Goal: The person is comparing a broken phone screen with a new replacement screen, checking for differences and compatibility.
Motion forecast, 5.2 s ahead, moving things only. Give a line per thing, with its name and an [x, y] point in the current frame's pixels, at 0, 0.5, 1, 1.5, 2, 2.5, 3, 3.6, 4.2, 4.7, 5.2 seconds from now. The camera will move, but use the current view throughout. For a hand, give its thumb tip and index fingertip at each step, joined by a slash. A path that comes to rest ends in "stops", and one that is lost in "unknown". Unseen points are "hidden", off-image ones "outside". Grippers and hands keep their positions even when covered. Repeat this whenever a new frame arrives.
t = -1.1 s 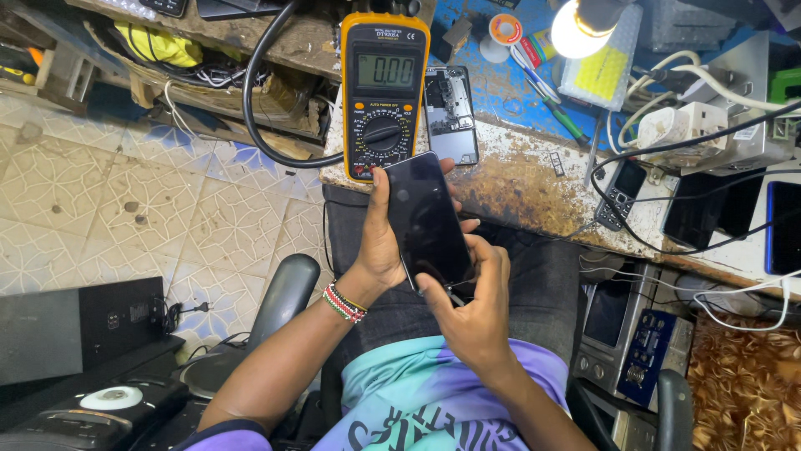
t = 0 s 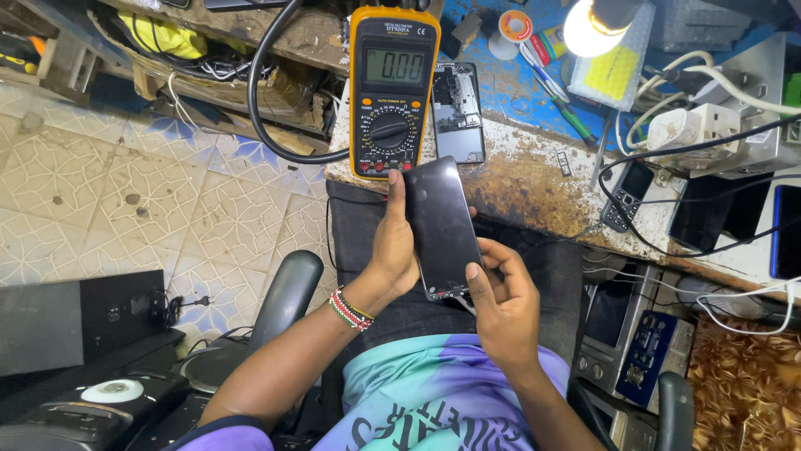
open phone body with battery: [448, 292] [467, 232] [469, 235] [473, 234] [476, 235] [479, 237] stops
left hand: [396, 176]/[455, 197] [471, 227]/[447, 199] [464, 231]/[457, 202] [473, 243]/[446, 186] [483, 250]/[448, 183] [482, 246]/[450, 184] [481, 244]/[452, 187] [480, 244]/[451, 186] [478, 245]/[449, 186] [477, 245]/[451, 192] [481, 253]/[457, 190]
right hand: [477, 274]/[480, 250] [460, 289]/[472, 263] [481, 291]/[482, 250] [526, 249]/[481, 219] [525, 255]/[480, 224] [518, 246]/[482, 219] [515, 245]/[485, 223] [516, 239]/[483, 213] [517, 235]/[487, 211] [518, 237]/[477, 217] [528, 240]/[488, 221]

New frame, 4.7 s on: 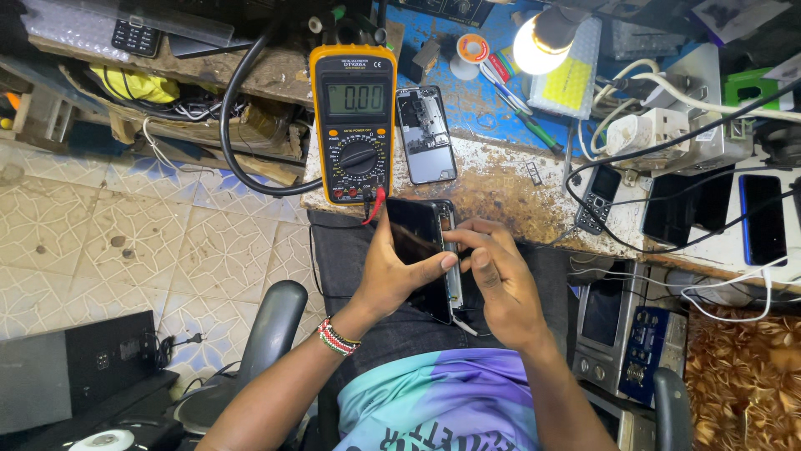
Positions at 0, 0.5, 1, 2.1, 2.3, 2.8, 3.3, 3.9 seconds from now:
open phone body with battery: [449, 256] [451, 258] [458, 266] [459, 271] [458, 271] [444, 254] [449, 255] [482, 255]
left hand: [449, 264]/[421, 214] [452, 272]/[426, 212] [461, 273]/[431, 215] [460, 270]/[432, 223] [456, 266]/[427, 219] [443, 255]/[431, 218] [431, 253]/[436, 207] [418, 235]/[447, 237]
right hand: [483, 254]/[445, 237] [491, 258]/[454, 241] [456, 246]/[440, 247] [442, 242]/[464, 257] [448, 234]/[452, 242] [478, 284]/[476, 253] [470, 286]/[464, 265] [504, 285]/[500, 268]

